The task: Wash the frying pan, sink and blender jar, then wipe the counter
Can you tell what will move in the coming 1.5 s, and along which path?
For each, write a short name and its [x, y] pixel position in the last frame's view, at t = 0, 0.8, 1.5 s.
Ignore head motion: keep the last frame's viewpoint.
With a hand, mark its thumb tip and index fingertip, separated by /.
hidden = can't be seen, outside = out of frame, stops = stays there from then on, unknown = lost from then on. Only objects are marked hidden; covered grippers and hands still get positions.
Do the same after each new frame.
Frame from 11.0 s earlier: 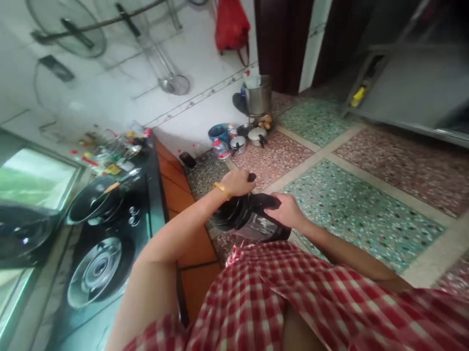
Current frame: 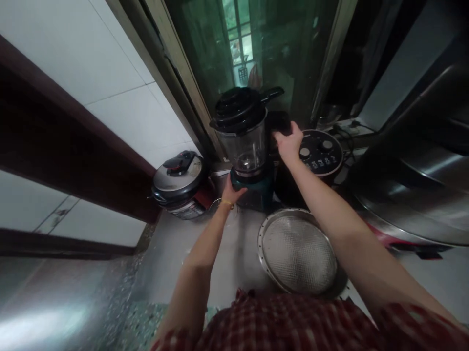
glass blender jar with black lid: [244, 136] [260, 129] [254, 133]
right hand: [273, 126]/[278, 128] [288, 119]/[288, 120] [264, 198]/[277, 185]

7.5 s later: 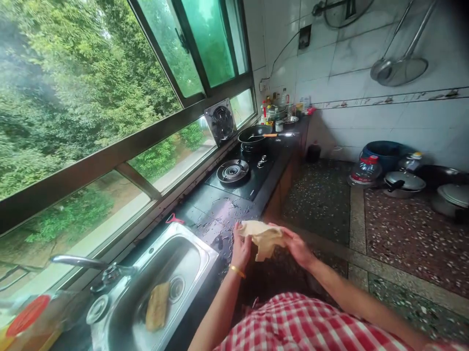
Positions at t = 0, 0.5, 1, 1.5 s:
pale yellow dishcloth: [263, 238] [311, 181] [304, 155] [303, 121]
left hand: [249, 230]/[243, 222] [311, 175]/[306, 178] unknown
right hand: [279, 233]/[269, 227] [319, 181]/[310, 184] [308, 154]/[305, 156] [307, 120]/[305, 121]

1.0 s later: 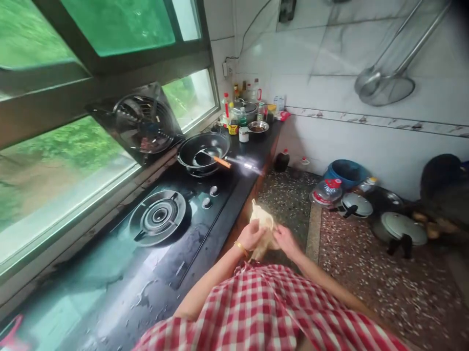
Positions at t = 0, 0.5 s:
pale yellow dishcloth: [262, 229] [271, 144]
right hand: [268, 230]/[264, 227] [277, 144]/[274, 143]

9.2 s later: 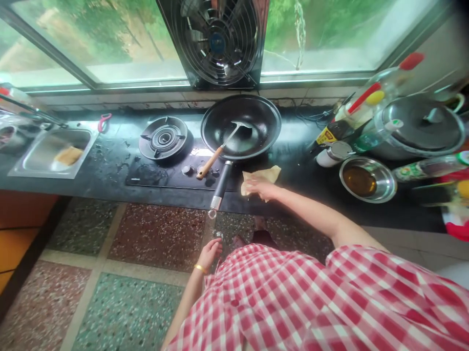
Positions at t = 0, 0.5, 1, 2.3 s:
pale yellow dishcloth: [262, 179] [267, 182] [273, 184] [288, 206]
left hand: [222, 242]/[221, 240] [252, 215]/[254, 217] [257, 217]/[263, 218] [263, 218]/[270, 217]

